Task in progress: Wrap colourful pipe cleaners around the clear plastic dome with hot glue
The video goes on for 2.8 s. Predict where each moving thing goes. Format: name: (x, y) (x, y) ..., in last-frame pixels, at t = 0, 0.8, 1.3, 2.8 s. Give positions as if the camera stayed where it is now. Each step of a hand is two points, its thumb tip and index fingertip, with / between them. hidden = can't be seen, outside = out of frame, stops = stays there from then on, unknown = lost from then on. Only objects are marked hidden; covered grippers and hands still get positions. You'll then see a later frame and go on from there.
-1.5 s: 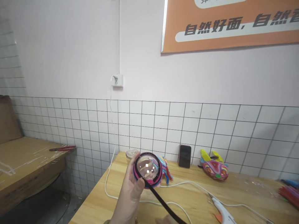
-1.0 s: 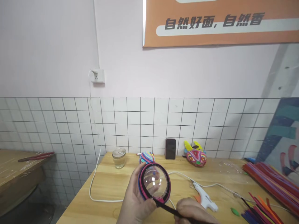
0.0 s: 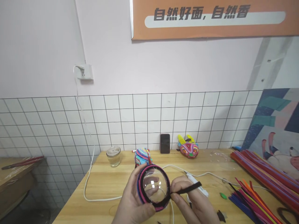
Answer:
clear plastic dome wrapped with colourful pipe cleaners: (154, 187) (155, 190) (155, 192) (152, 179)
black pipe cleaner: (169, 195) (170, 198) (171, 198) (165, 186)
left hand: (154, 207)/(145, 167) (154, 213)/(150, 169) (154, 216)/(151, 169) (159, 194)/(146, 164)
right hand: (173, 192)/(172, 194) (170, 192)/(171, 194) (171, 194)/(169, 186) (163, 185)/(163, 181)

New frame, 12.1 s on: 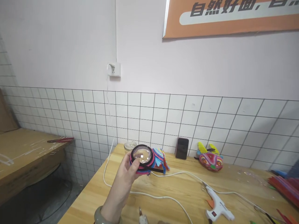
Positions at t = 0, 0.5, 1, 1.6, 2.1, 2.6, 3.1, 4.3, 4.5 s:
clear plastic dome wrapped with colourful pipe cleaners: (142, 158) (172, 176) (181, 185) (183, 188) (181, 188) (180, 191) (182, 192) (180, 189) (179, 188)
black pipe cleaner: (148, 165) (180, 194) (197, 200) (198, 198) (197, 198) (198, 201) (198, 203) hidden hidden
left hand: (139, 155)/(141, 151) (170, 176)/(166, 164) (182, 191)/(174, 169) (185, 192)/(176, 171) (194, 203)/(178, 173) (188, 204)/(176, 173) (195, 212)/(182, 175) (171, 180)/(171, 166) (180, 190)/(170, 166)

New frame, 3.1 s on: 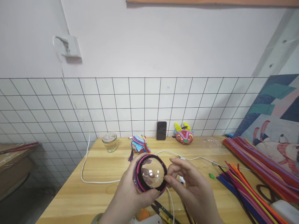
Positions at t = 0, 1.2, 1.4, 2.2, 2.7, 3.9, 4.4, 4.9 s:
clear plastic dome wrapped with colourful pipe cleaners: (151, 174) (151, 170) (150, 170) (152, 163) (160, 155) (153, 160) (159, 154) (152, 160)
left hand: (161, 189)/(153, 157) (140, 166)/(144, 151) (148, 172)/(144, 151) unknown
right hand: (167, 175)/(170, 162) (158, 171)/(155, 158) (157, 170)/(156, 156) (159, 164)/(157, 157) (167, 156)/(161, 155) (159, 164)/(161, 152) (163, 156)/(163, 151) (156, 161)/(156, 155)

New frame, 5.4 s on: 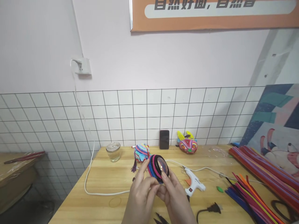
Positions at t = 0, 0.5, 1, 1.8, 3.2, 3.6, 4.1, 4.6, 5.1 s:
clear plastic dome wrapped with colourful pipe cleaners: (158, 169) (163, 163) (151, 175) (152, 175) (152, 174) (149, 173) (145, 181) (151, 186) (143, 188)
left hand: (153, 184)/(159, 187) (131, 164)/(133, 173) (145, 171)/(141, 156) (149, 180)/(143, 154) (150, 178)/(146, 158) (151, 181)/(142, 156) (149, 193)/(136, 158) (157, 208)/(145, 167) (141, 174)/(134, 154)
right hand: (161, 171)/(160, 165) (167, 165)/(165, 162) (155, 183)/(160, 166) (159, 179)/(158, 164) (159, 180)/(158, 165) (160, 180)/(157, 165) (157, 199)/(158, 171) (164, 200)/(161, 173) (171, 166)/(159, 173)

